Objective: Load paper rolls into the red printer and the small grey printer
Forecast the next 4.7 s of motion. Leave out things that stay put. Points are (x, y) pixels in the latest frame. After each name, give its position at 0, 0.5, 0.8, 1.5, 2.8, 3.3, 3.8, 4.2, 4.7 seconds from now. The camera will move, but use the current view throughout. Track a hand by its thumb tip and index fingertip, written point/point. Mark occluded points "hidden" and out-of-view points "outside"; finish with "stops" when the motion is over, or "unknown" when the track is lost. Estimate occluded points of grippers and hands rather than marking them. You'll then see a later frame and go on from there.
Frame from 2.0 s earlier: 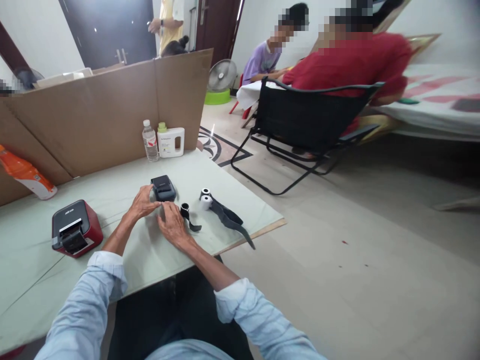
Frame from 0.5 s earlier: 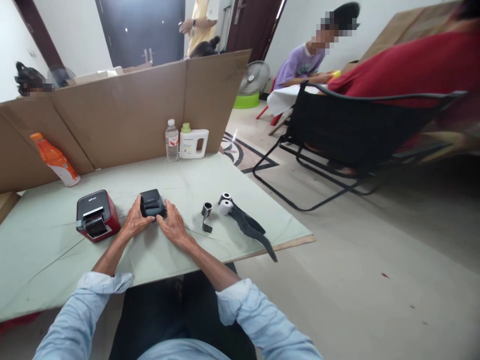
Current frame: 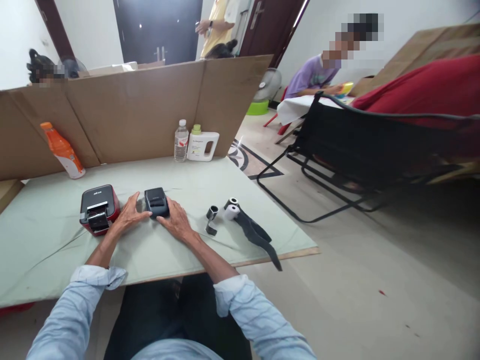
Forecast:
left hand: (150, 214)/(139, 193) (143, 212)/(136, 193) (144, 215)/(140, 198) (147, 209)/(148, 201) (151, 212)/(147, 203) (144, 200)/(147, 192) (144, 203)/(147, 190) (146, 202)/(147, 189) (147, 197)/(147, 188)

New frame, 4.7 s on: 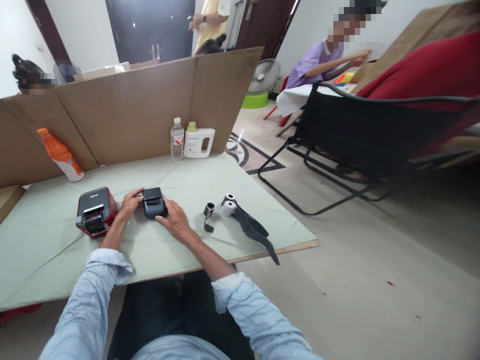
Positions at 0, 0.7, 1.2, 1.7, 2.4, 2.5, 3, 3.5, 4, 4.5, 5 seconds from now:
small grey printer: (154, 203) (153, 202) (153, 201) (153, 201) (152, 193) stops
small black paper roll: (209, 210) (209, 210) (209, 210) (209, 210) (209, 210) (209, 210) (209, 210) (209, 210) (209, 210) (209, 210) (221, 204)
white paper roll with short grey tail: hidden hidden (152, 196) (152, 195) (154, 194) (160, 204) (187, 224) (202, 210) (198, 206) stops
left hand: (145, 197)/(145, 188) (144, 191)/(143, 187) (146, 194)/(146, 190) (148, 196)/(152, 193) (156, 191)/(154, 194) (163, 203)/(160, 206) (181, 224)/(185, 226) (194, 206)/(204, 206) (191, 207)/(205, 203) (187, 207)/(200, 204) (190, 207)/(205, 204)
right hand: (157, 216)/(161, 197) (158, 216)/(161, 197) (157, 217)/(161, 198) (157, 216)/(161, 198) (157, 209)/(160, 193) (160, 210)/(161, 198) (196, 224)/(192, 227) (209, 228)/(202, 230) (217, 230)/(211, 228) (210, 223)/(208, 222) (226, 220)/(225, 227)

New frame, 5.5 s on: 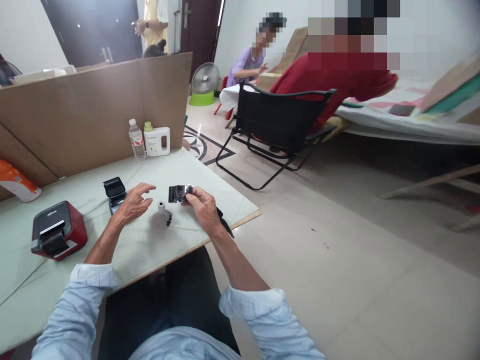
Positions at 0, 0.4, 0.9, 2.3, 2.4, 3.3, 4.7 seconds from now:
small grey printer: (117, 198) (117, 198) (117, 198) (117, 198) (117, 198) (117, 198) (120, 207)
small black paper roll: (179, 194) (152, 207) (137, 219) (136, 227) (136, 227) (121, 207) (120, 206)
left hand: (150, 200)/(158, 190) (145, 216)/(148, 205) (129, 221)/(131, 210) (133, 236)/(136, 221) (132, 234)/(135, 224) (115, 209)/(119, 204) (111, 196)/(108, 185)
right hand: (184, 195)/(186, 200) (158, 201)/(161, 204) (139, 218)/(143, 216) (139, 227)/(140, 231) (139, 228)/(139, 229) (126, 209)/(118, 207) (125, 216)/(120, 213)

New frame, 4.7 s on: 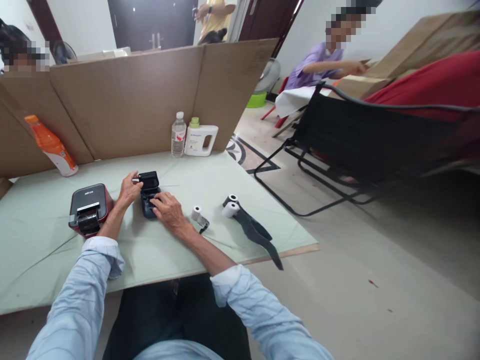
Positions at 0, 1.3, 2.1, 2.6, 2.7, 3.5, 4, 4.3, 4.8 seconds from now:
small grey printer: (150, 197) (152, 201) (150, 203) (170, 187) (177, 183) (186, 189) stops
left hand: (142, 184)/(140, 171) (151, 217)/(147, 195) (147, 217)/(143, 194) (170, 202)/(162, 178) (178, 199)/(169, 175) (186, 203)/(178, 182) (160, 221)/(162, 205) (84, 210)/(70, 197) (90, 211)/(90, 204)
right hand: (154, 207)/(149, 203) (151, 215)/(156, 193) (148, 216)/(154, 192) (166, 198)/(170, 177) (175, 194)/(176, 175) (194, 217)/(195, 215) (180, 215)/(179, 205) (137, 229)/(136, 211) (110, 229)/(106, 208)

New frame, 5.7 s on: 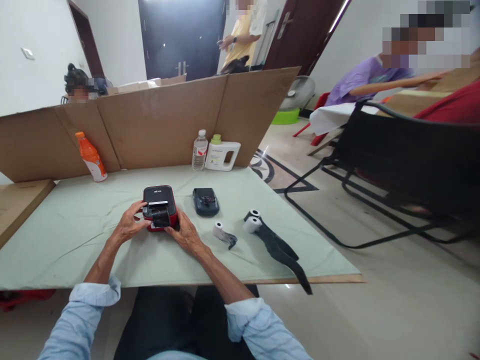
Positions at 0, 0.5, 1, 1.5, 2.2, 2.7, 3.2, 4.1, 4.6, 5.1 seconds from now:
thick white roll with long black tail: (252, 223) (252, 223) (252, 223) (252, 223) (252, 223) (252, 223) (252, 223) (252, 223) (255, 215) (237, 219)
paper roll with long black tail: (254, 214) (254, 214) (254, 214) (254, 214) (254, 214) (254, 214) (254, 214) (254, 214) (256, 205) (233, 210)
black paper roll with wide tail: hidden hidden hidden hidden hidden (159, 213) (162, 210) (146, 188) (161, 185) (197, 178)
left hand: (149, 222)/(148, 204) (149, 221)/(148, 209) (149, 220)/(148, 209) (149, 220)/(148, 211) (149, 220)/(148, 210) (150, 221)/(148, 209) (153, 211)/(159, 204) (152, 193)/(150, 196) (168, 186)/(172, 185) (204, 176)/(211, 179)
right hand: (164, 226)/(171, 205) (165, 226)/(171, 204) (165, 225)/(172, 203) (166, 225)/(172, 203) (166, 225)/(171, 204) (166, 227)/(171, 205) (166, 224)/(172, 203) (151, 186)/(146, 187) (250, 219)/(258, 204) (240, 223)/(233, 212)

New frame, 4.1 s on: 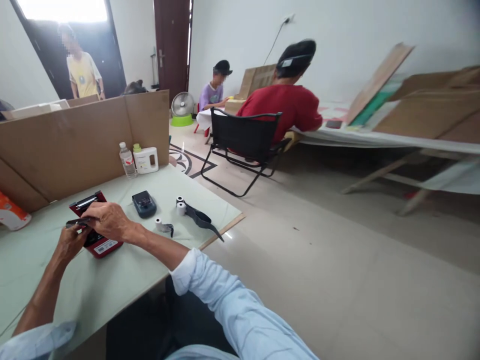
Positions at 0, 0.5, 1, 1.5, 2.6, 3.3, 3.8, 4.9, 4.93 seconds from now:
thick white roll with long black tail: (181, 209) (182, 209) (170, 218) stops
paper roll with long black tail: (180, 201) (180, 201) (166, 212) (169, 211) (171, 210) (172, 206) (145, 206) (93, 237) (93, 237)
black paper roll with wide tail: (81, 223) (95, 215) (124, 198) (174, 188) (181, 207) (181, 212) stops
left hand: (91, 226)/(90, 229) (100, 215)/(104, 212) (127, 195)/(135, 195) (169, 188)/(176, 189) (167, 214)/(168, 211) (175, 210)/(177, 204) (147, 206)/(152, 199) (95, 235)/(98, 232) (94, 235)/(98, 232)
right hand: (82, 221)/(78, 223) (181, 213)/(183, 199) (175, 220)/(168, 212) (184, 195)/(186, 181) (205, 220)/(202, 217) (196, 230)/(201, 206) (181, 225)/(178, 226) (111, 227)/(108, 229) (111, 227)/(108, 229)

